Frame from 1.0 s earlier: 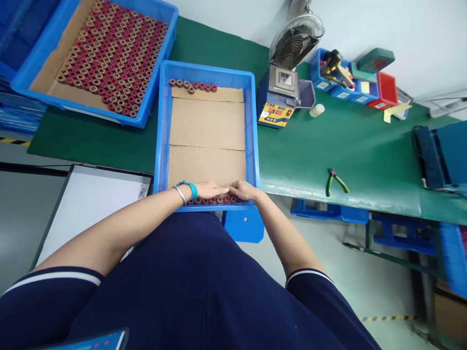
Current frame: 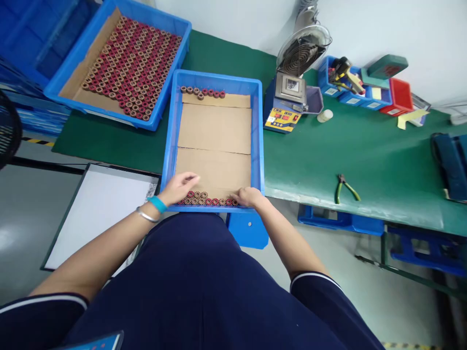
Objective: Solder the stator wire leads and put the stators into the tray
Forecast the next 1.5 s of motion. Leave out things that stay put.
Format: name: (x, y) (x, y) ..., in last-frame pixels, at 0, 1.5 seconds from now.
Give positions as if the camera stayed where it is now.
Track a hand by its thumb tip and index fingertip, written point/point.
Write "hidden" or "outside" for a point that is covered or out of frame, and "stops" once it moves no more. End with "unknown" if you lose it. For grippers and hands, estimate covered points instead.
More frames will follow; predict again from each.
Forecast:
right hand: (229, 193)/(238, 198) (202, 115)/(206, 108)

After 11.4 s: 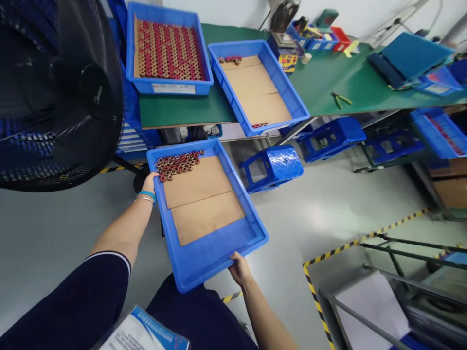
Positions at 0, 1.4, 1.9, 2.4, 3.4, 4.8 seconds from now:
blue plastic tray with stators: (207, 212) (195, 215) (181, 166) stops
brown cardboard liner sheet: (209, 217) (240, 203) (257, 92) stops
small bunch of red stators: (231, 60) (231, 60) (231, 60) (231, 60) (234, 64) (257, 84)

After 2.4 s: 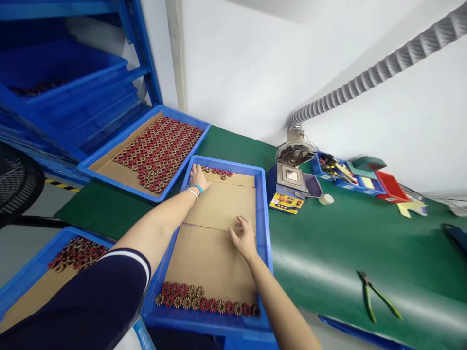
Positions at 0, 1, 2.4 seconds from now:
small bunch of red stators: (217, 172) (218, 176) (211, 223)
left hand: (210, 183)/(201, 163) (212, 183)/(208, 171) (209, 236)/(209, 216)
right hand: (230, 228)/(235, 216) (219, 183)/(223, 172) (210, 234)/(207, 218)

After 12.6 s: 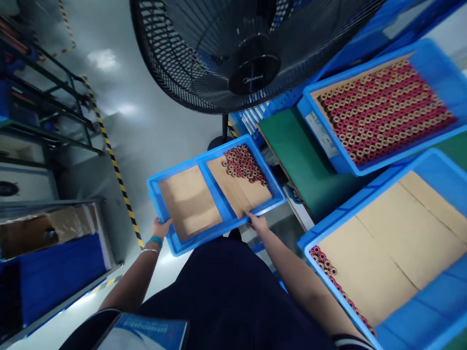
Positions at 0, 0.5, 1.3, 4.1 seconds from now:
blue plastic tray with stators: (215, 193) (218, 199) (220, 197) (27, 166)
brown cardboard liner sheet: (190, 202) (191, 212) (191, 214) outside
left hand: (171, 215)/(161, 213) (173, 224)/(174, 227) (177, 253)/(178, 253) unknown
right hand: (245, 212)/(249, 214) (254, 212)/(266, 207) (211, 232)/(217, 214) (100, 156)/(109, 163)

